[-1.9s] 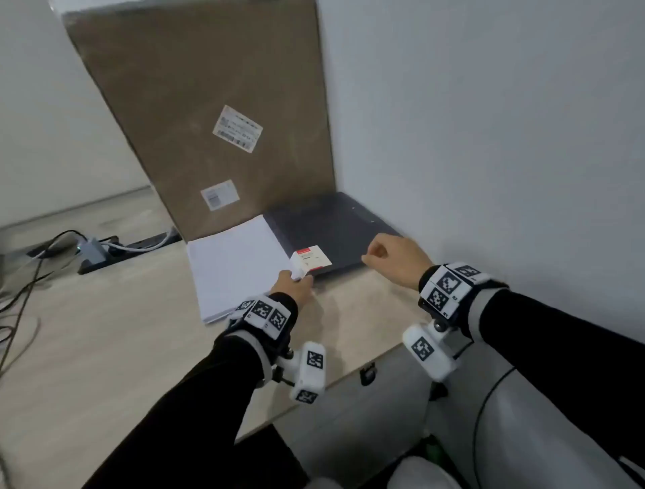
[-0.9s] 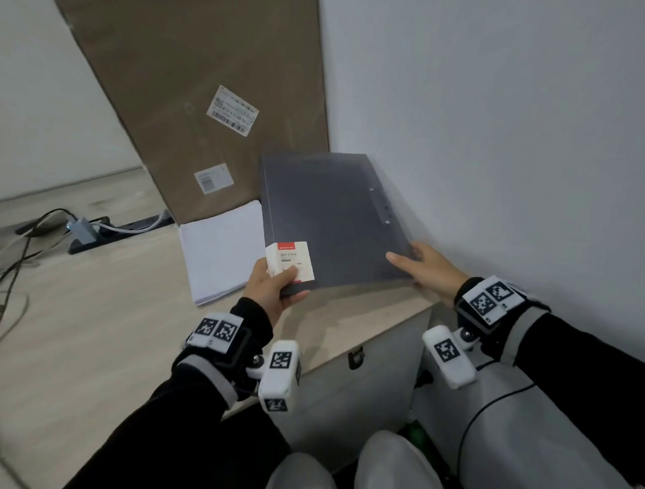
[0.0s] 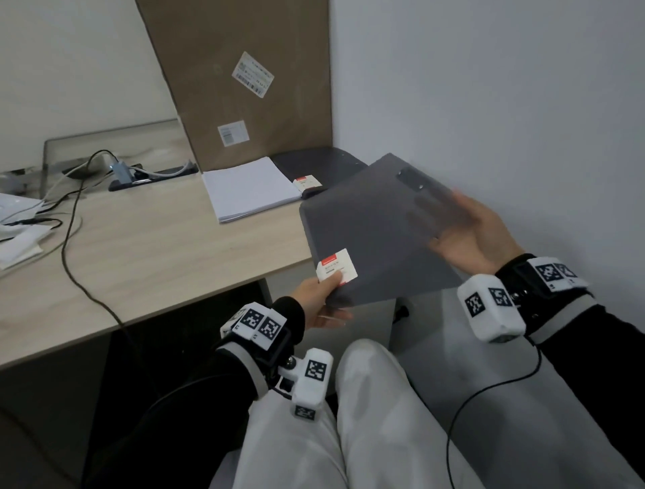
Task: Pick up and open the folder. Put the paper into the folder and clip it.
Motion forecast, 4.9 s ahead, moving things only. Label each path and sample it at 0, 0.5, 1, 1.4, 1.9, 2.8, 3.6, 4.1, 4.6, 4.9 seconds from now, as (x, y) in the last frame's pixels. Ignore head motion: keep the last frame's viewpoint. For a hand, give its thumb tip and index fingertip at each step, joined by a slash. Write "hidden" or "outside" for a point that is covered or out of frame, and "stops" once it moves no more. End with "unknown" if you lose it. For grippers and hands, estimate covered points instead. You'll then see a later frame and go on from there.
translucent grey clip folder: (385, 232) (338, 225) (313, 251) (307, 248) (301, 264) (298, 271) stops
left hand: (341, 272)/(348, 285) (266, 228)/(282, 244) (178, 271)/(192, 270) (182, 281)/(190, 277) (206, 225)/(212, 221) (299, 243)/(287, 220) (299, 246)/(286, 219) (298, 246)/(287, 220) (298, 246)/(287, 219) (294, 240)/(284, 218)
right hand: (446, 192)/(428, 185) (328, 230)/(309, 182) (259, 330)/(239, 272) (258, 274)/(254, 238) (254, 279)/(261, 239) (303, 228)/(300, 203) (295, 224)/(294, 210) (314, 192)/(312, 185) (332, 204)/(346, 186) (296, 262)/(303, 229)

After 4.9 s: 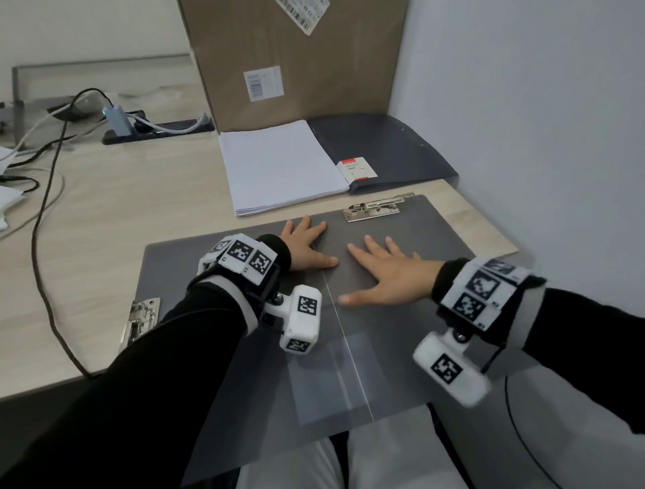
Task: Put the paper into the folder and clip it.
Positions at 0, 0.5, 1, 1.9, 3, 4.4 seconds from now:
translucent grey clip folder: (338, 305) (403, 277) (395, 293) (403, 285) (383, 273) (382, 281)
bunch of white paper sheets: (279, 165) (279, 165) (279, 165) (279, 165) (279, 165) (276, 147)
left hand: (337, 260)/(323, 221) (296, 242)/(292, 212) (247, 294)/(244, 251) (243, 305)/(248, 275) (215, 217)/(214, 212) (250, 160)/(255, 168)
right hand: (340, 303)/(349, 244) (415, 278)/(414, 225) (314, 318)/(314, 248) (316, 329)/(313, 252) (295, 269)/(300, 225) (308, 175)/(310, 188)

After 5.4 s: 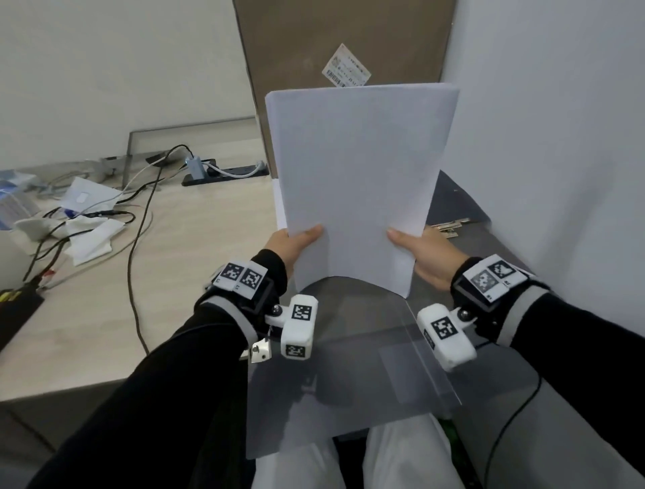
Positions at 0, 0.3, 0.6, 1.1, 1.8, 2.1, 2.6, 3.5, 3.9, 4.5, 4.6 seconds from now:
translucent grey clip folder: (415, 318) (415, 318) (416, 327) (361, 355) (358, 337) stops
bunch of white paper sheets: (358, 187) (391, 193) (437, 215) (391, 249) (394, 201) (420, 301) (429, 351) (433, 336) (431, 329) (420, 317) (419, 316)
left hand: (323, 229)/(323, 230) (334, 250)/(329, 243) (347, 297)/(340, 272) (303, 275)/(290, 277) (349, 212)/(351, 217) (354, 272)/(364, 275) (347, 314)/(357, 319) (358, 305)/(362, 306) (357, 300)/(364, 302) (356, 283)/(359, 279) (352, 280)/(346, 273)
right hand: (389, 233)/(382, 224) (428, 228)/(420, 221) (472, 248)/(472, 233) (428, 273)/(418, 266) (450, 223)/(441, 215) (468, 281)/(461, 284) (481, 315)/(501, 314) (483, 303)/(488, 302) (481, 294)/(487, 296) (470, 275)/(467, 272) (471, 274)/(470, 262)

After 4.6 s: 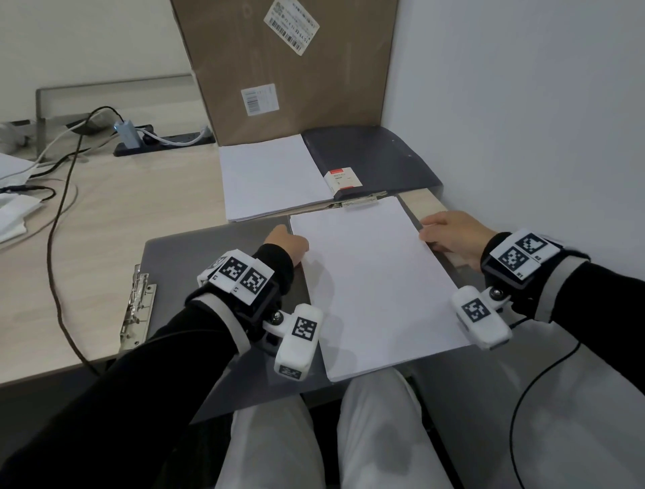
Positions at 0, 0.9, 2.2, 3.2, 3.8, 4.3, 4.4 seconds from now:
translucent grey clip folder: (297, 297) (298, 315) (300, 312) (297, 288) stops
left hand: (303, 249)/(298, 243) (360, 360)/(338, 278) (361, 378)/(337, 293) (351, 200)/(354, 192) (385, 185)/(386, 179) (324, 183)/(336, 185) (312, 187)/(332, 189)
right hand: (421, 237)/(421, 226) (461, 288)/(454, 292) (452, 288)/(442, 303) (355, 281)/(366, 231) stops

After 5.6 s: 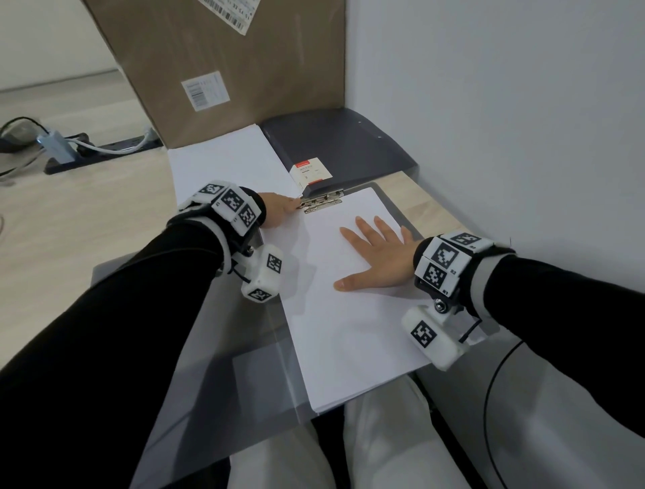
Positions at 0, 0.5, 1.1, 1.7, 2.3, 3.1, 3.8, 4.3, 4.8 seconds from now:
translucent grey clip folder: (277, 308) (270, 309) (271, 318) (307, 301) (312, 297) stops
bunch of white paper sheets: (353, 290) (353, 289) (347, 305) (384, 289) (380, 283) stops
bunch of white paper sheets: (230, 168) (230, 168) (230, 168) (230, 168) (230, 168) (229, 175) (211, 114) (190, 130) (238, 167)
left hand: (276, 212)/(292, 199) (205, 241)/(216, 219) (176, 318)/(171, 288) (204, 272)/(201, 253) (187, 211)/(182, 212) (185, 194)/(182, 202) (158, 178)/(165, 161) (149, 193)/(147, 174) (135, 233)/(145, 218)
right hand: (336, 287)/(343, 229) (328, 276)/(343, 226) (282, 345)/(275, 279) (296, 296)/(297, 255) (253, 234)/(265, 203) (249, 229)/(264, 201) (257, 135)/(286, 137) (251, 173)/(248, 163) (284, 196)/(284, 183)

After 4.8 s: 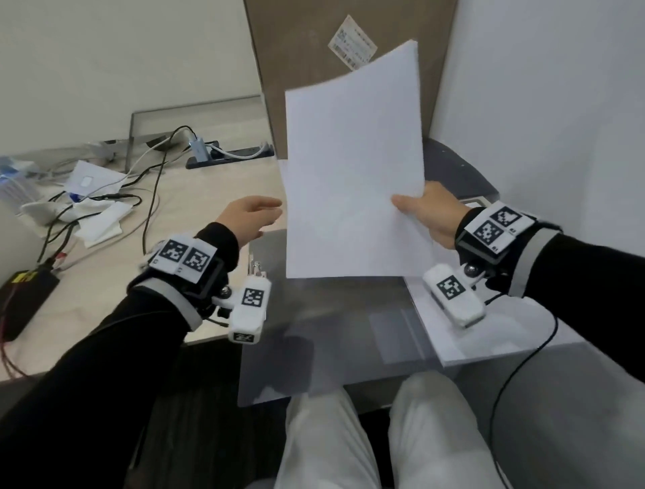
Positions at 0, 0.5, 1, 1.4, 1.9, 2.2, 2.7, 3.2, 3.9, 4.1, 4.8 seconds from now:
bunch of white paper sheets: (355, 173) (330, 282) (332, 282) (328, 286) (322, 295) (323, 295) (323, 300) stops
left hand: (279, 211)/(283, 203) (256, 267)/(266, 257) (255, 266)/(259, 253) (254, 266)/(261, 253) (268, 273)/(263, 249) (271, 277)/(265, 252) (279, 279)/(270, 255) (279, 279)/(269, 254) (248, 241)/(256, 240) (263, 272)/(265, 260) (267, 325)/(258, 266)
right hand: (393, 198)/(390, 189) (364, 277)/(379, 273) (367, 287)/(377, 285) (360, 287)/(370, 283) (352, 292)/(366, 292) (357, 291)/(371, 289) (357, 294)/(369, 290) (316, 317)/(318, 253) (311, 330)/(308, 263) stops

